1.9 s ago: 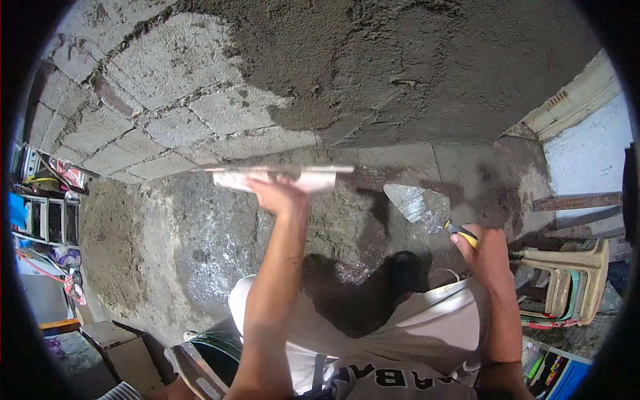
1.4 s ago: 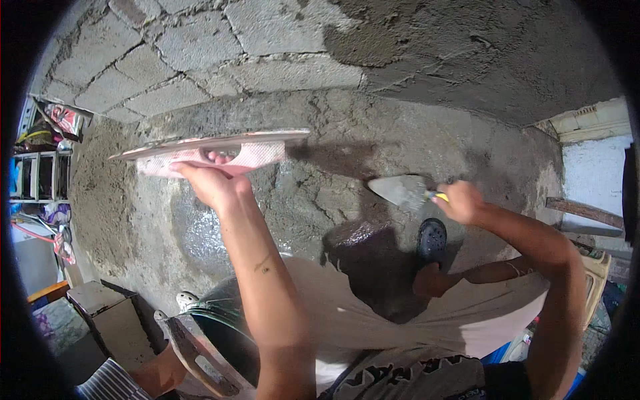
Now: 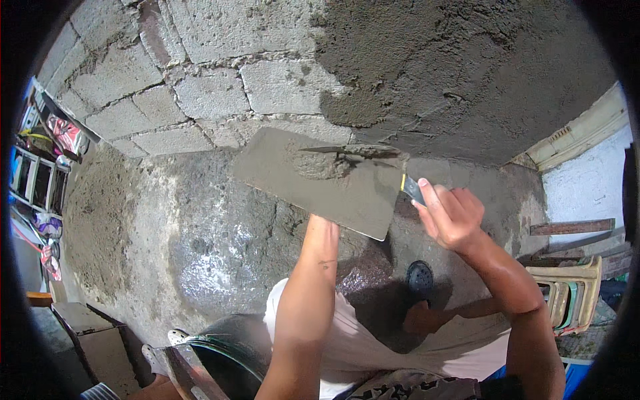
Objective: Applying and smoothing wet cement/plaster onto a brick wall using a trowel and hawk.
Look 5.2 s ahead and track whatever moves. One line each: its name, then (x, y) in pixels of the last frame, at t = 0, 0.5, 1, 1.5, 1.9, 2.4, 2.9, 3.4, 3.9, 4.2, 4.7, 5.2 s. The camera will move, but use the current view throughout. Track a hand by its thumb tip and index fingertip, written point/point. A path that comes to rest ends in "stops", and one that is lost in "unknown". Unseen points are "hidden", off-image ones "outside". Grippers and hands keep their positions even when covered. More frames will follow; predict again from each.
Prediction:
rectangular plastering float with pink handle: (318, 182) (309, 153) (311, 90) (276, 28) (281, 145) (343, 81) (268, 48) (282, 191) (267, 185) (250, 181) (223, 198) (220, 198)
pointed trowel with yellow and black handle: (368, 156) (460, 158) (467, 166) (457, 176) (458, 196) (462, 205) (448, 202) (409, 226) (412, 241) (404, 239) (346, 223) (368, 237)
left hand: (313, 163)/(330, 150) (294, 146)/(306, 135) (288, 96)/(304, 89) (247, 38)/(274, 27) (264, 146)/(277, 133) (314, 76)/(328, 80) (231, 45)/(257, 33) (252, 194)/(270, 183) (235, 194)/(248, 178) (216, 198)/(231, 187) (189, 217)/(205, 201) (183, 219)/(199, 205)
right hand: (425, 202)/(427, 180) (492, 195)/(498, 183) (493, 193)/(497, 195) (478, 193)/(484, 193) (486, 212)/(492, 214) (480, 216)/(487, 217) (466, 209)/(472, 207) (449, 242)/(452, 232) (450, 259)/(458, 251) (435, 253)/(442, 250) (355, 230)/(367, 233) (397, 247)/(408, 244)

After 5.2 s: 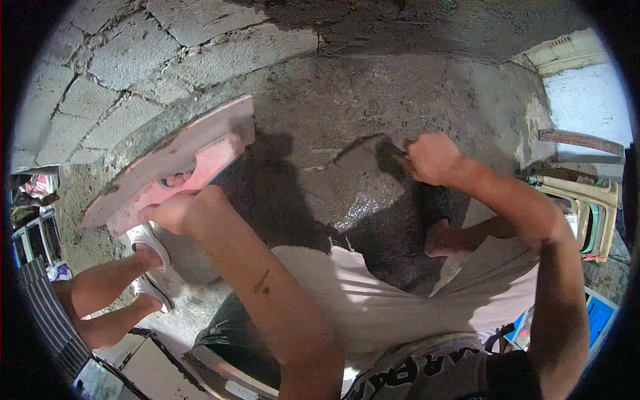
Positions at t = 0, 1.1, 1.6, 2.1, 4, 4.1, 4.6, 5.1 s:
rectangular plastering float with pink handle: (172, 166) (153, 200) (161, 185) (170, 153) (315, 87) (315, 80) (303, 74) (296, 68)
pointed trowel with yellow and black handle: (368, 155) (289, 159) (328, 133) (330, 143) (365, 45) (353, 53) (372, 8) (425, 61)
left hand: (138, 213)/(154, 184) (128, 248)/(137, 221) (130, 231)/(134, 193) (136, 197)/(145, 157) (293, 84)/(305, 63) (288, 85)/(298, 60) (283, 77)/(292, 54) (271, 74)/(280, 59)
right hand: (407, 163)/(419, 157) (302, 159)/(317, 157) (372, 145)/(387, 142) (376, 157)/(389, 156) (421, 76)/(431, 68) (412, 84)/(419, 68) (445, 49)/(439, 23) (484, 90)/(487, 77)

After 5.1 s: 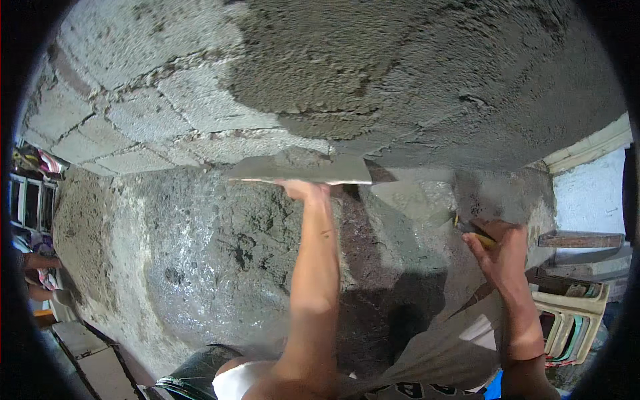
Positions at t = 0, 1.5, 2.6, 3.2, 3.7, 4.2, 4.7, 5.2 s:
rectangular plastering float with pink handle: (300, 170) (320, 144) (206, 148) (309, 143) (280, 126) (178, 202) (167, 259) (181, 258)
pointed trowel with yellow and black handle: (422, 201) (437, 268) (408, 289) (432, 288) (432, 284) (389, 303) (340, 251) (354, 225)
left hand: (274, 172)/(288, 156) (289, 153)/(309, 145) (177, 168)/(192, 141) (275, 158)/(296, 145) (242, 146)/(261, 130) (144, 202)/(159, 186) (142, 270)/(150, 250) (166, 256)/(167, 246)
right hand: (474, 239)/(482, 223) (482, 286)/(489, 276) (454, 308)/(464, 301) (473, 307)/(479, 297) (472, 303)/(482, 297) (433, 317)/(444, 303) (375, 261)/(387, 255) (379, 235)/(391, 230)

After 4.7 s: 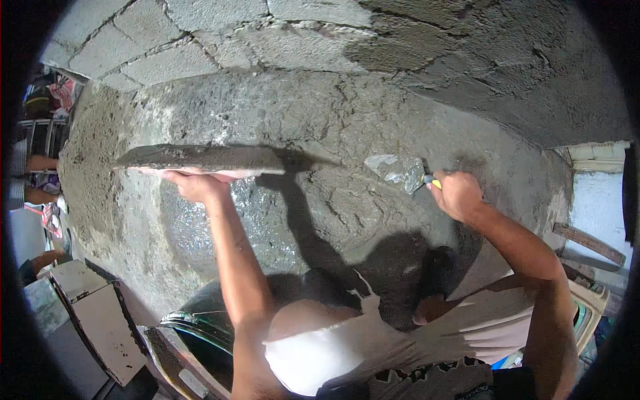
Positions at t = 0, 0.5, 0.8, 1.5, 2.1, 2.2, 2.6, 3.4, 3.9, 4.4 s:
rectangular plastering float with pink handle: (200, 161) (215, 163) (203, 159) (180, 165) (191, 161) (193, 159) (202, 154) (193, 161) (201, 159) (212, 160)
pointed trowel with yellow and black handle: (400, 172) (414, 150) (369, 131) (317, 226) (342, 208) (344, 240) (360, 243) (363, 235) (368, 223) (393, 194)
left hand: (167, 171)/(180, 151) (199, 158)/(200, 149) (177, 156)/(178, 146) (131, 192)/(139, 141) (142, 183)/(151, 141) (145, 179)/(155, 140) (158, 168)/(170, 136) (151, 178)/(159, 149) (164, 171)/(171, 144) (172, 173)/(182, 145)
right hand: (435, 187)/(445, 184) (439, 164)/(449, 162) (407, 156)/(406, 141) (358, 239)/(360, 227) (381, 213)/(389, 203) (383, 233)/(389, 224) (402, 254)/(407, 240) (387, 261)/(401, 255) (394, 243)/(406, 233) (428, 206)/(440, 198)

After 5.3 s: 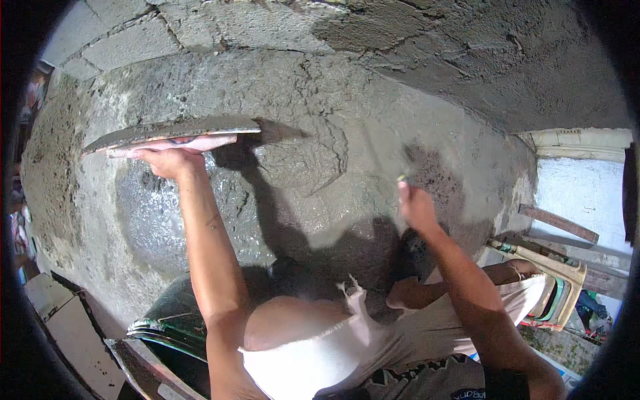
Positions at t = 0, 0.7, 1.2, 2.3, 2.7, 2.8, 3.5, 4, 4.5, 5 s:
rectangular plastering float with pink handle: (172, 136) (174, 153) (180, 146) (231, 127) (262, 100) (266, 108) (331, 24) (253, 44) (190, 150) (231, 146)
pointed trowel with yellow and black handle: (385, 155) (359, 133) (384, 147) (363, 101) (345, 28) (337, 18) (454, 137) (427, 156) (347, 135) (308, 93)
left hand: (134, 157)/(148, 130) (140, 167)/(154, 149) (144, 160)/(157, 139) (198, 129)/(217, 116) (223, 101)/(244, 93) (225, 109)/(241, 98) (292, 21)/(309, 24) (211, 43)/(235, 36) (164, 140)/(176, 123) (220, 142)/(229, 129)
right hand: (397, 187)/(402, 198) (376, 165)/(386, 162) (420, 154)/(431, 151) (420, 113)/(427, 116) (390, 77)/(396, 60) (378, 62)/(384, 45) (492, 164)/(494, 157) (466, 179)/(469, 172) (383, 149)/(383, 139) (354, 126)/(356, 110)

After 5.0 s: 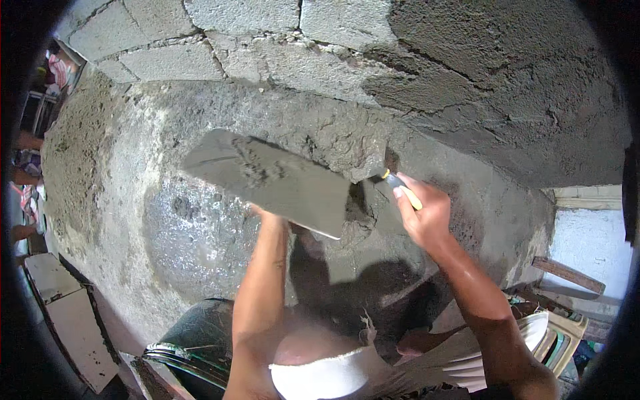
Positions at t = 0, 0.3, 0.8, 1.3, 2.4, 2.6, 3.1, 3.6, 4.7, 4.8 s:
rectangular plastering float with pink handle: (268, 182) (301, 162) (326, 136) (345, 98) outside (347, 47) (383, 73) outside (358, 86) (385, 81)
pointed trowel with yellow and black handle: (358, 152) (358, 155) (485, 131) (507, 203) (502, 224) (507, 234) (508, 219) (512, 217) (507, 249) (502, 254)
left hand: (258, 176)/(268, 163) (313, 143)/(330, 131) (302, 113)/(328, 103) (333, 78)/(342, 69) outside (285, 33)/(294, 26) (351, 68)/(357, 68) outside (328, 72)/(338, 78) (375, 77)/(365, 75)
right hand: (399, 193)/(403, 177) (420, 212)/(417, 203) (525, 203)/(533, 189) (540, 260)/(546, 246) (537, 268)/(540, 255) (534, 276)/(539, 262) (539, 257)/(541, 247) (538, 248)/(539, 238) (526, 280)/(535, 277) (524, 282)/(532, 276)

